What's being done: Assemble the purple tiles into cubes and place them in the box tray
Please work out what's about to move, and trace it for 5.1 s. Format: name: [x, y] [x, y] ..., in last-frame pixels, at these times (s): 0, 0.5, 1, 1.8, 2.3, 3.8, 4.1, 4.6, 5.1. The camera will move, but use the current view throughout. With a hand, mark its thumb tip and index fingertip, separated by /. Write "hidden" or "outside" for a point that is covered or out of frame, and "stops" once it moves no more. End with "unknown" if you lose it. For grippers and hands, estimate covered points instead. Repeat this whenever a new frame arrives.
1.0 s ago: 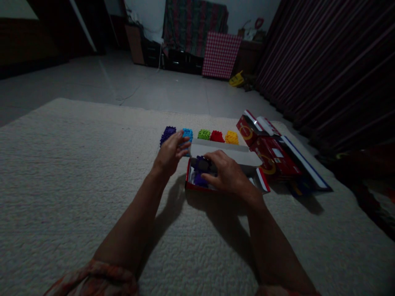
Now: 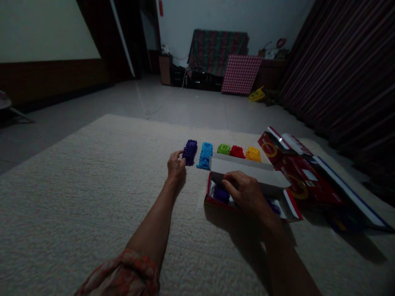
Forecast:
small stack of purple tiles: [188, 159] [189, 158] [188, 157] [210, 163] [224, 171] [229, 172] [231, 174] [228, 172] [209, 158]
left hand: [183, 159]/[184, 151] [187, 162]/[186, 149] [187, 163]/[188, 153] [211, 166]/[214, 159] [227, 170]/[229, 164] [228, 160]/[232, 166] [228, 163]/[233, 168] [220, 157]/[225, 160] [205, 148]/[212, 151]
right hand: [225, 181]/[223, 182] [229, 180]/[227, 181] [230, 179]/[227, 180] [217, 176]/[212, 151] [222, 179]/[215, 163] [223, 177]/[224, 157] [226, 181]/[223, 163] [229, 184]/[230, 166] [222, 197]/[220, 184]

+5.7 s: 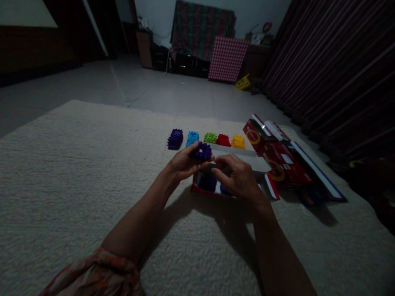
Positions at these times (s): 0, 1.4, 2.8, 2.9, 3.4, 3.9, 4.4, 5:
small stack of purple tiles: [203, 153] [192, 147] [200, 155] [200, 155] [205, 157] [213, 160] [249, 185] [248, 188]
left hand: [198, 142]/[206, 145] [185, 134]/[199, 139] [197, 144]/[207, 144] [197, 144]/[206, 143] [202, 145]/[210, 147] [208, 149]/[214, 151] [201, 143]/[208, 143] [199, 142]/[207, 142]
right hand: [213, 169]/[211, 164] [212, 176]/[213, 172] [230, 188]/[224, 174] [230, 189]/[224, 175] [222, 170]/[218, 158] [214, 168]/[210, 155] [249, 189]/[244, 177] [253, 191]/[248, 180]

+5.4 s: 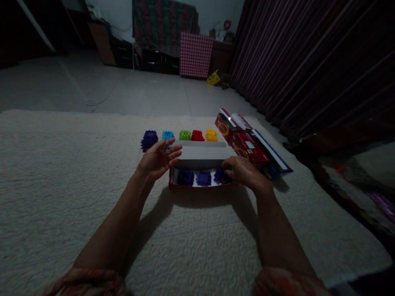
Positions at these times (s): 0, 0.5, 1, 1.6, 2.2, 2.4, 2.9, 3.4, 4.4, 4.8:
left hand: [166, 141]/[175, 139] [167, 141]/[175, 138] [168, 141]/[176, 138] [169, 141]/[176, 138] [169, 141]/[175, 137] [166, 140]/[173, 136] [162, 138]/[169, 135] [163, 139]/[168, 138] [157, 140]/[159, 137] [158, 139]/[159, 137]
right hand: [227, 172]/[223, 170] [226, 170]/[224, 171] [223, 167]/[223, 170] [221, 168]/[222, 174] [221, 167]/[221, 172] [222, 167]/[223, 172] [223, 169]/[222, 173] [223, 175]/[221, 177] [208, 178]/[206, 180] [212, 175]/[210, 177]

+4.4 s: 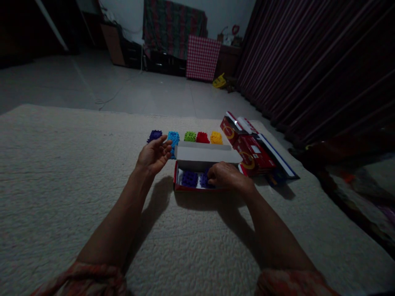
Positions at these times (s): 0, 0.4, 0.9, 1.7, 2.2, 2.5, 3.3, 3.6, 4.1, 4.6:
small stack of purple tiles: hidden hidden [224, 178] [224, 178] [224, 179] [223, 179] [224, 177] [230, 170] [199, 158] [194, 156]
left hand: [164, 140]/[166, 137] [165, 139]/[166, 137] [164, 140]/[166, 137] [165, 140]/[167, 137] [166, 140]/[168, 137] [166, 140]/[168, 138] [167, 141]/[169, 138] [174, 142]/[176, 140] [197, 160]/[201, 158] [192, 158]/[193, 154]
right hand: [212, 181]/[210, 183] [217, 178]/[215, 179] [230, 179]/[228, 176] [229, 180]/[225, 177] [227, 181]/[224, 177] [226, 183]/[223, 177] [228, 179]/[226, 174] [228, 173]/[225, 166] [196, 165]/[193, 150] [230, 178]/[227, 180]

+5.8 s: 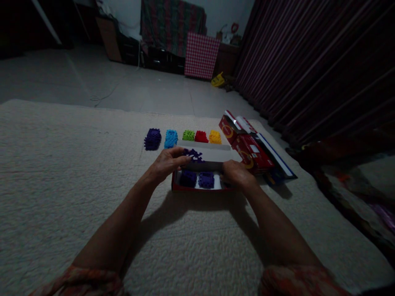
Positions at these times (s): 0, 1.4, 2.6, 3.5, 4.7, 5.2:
small stack of purple tiles: [193, 155] [193, 160] [189, 160] [196, 160] [231, 177] [229, 179]

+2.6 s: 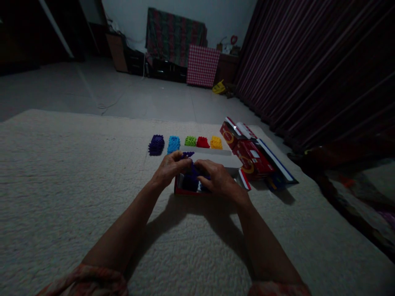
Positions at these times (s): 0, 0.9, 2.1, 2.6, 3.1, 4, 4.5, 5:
small stack of purple tiles: [191, 164] [197, 164] [232, 181] [230, 183] hidden hidden hidden [230, 178]
left hand: [194, 161]/[189, 160] [198, 166]/[191, 164] [195, 161]/[188, 160] [199, 163]/[198, 162] [203, 168]/[205, 167] [202, 170]/[198, 156] [207, 175]/[202, 157] [196, 160]/[191, 148]
right hand: [199, 176]/[191, 166] [194, 169]/[195, 158] [232, 190]/[224, 170] [232, 172]/[228, 173] [210, 170]/[207, 168] [198, 181]/[194, 162] [197, 187]/[196, 169] [226, 183]/[223, 163]

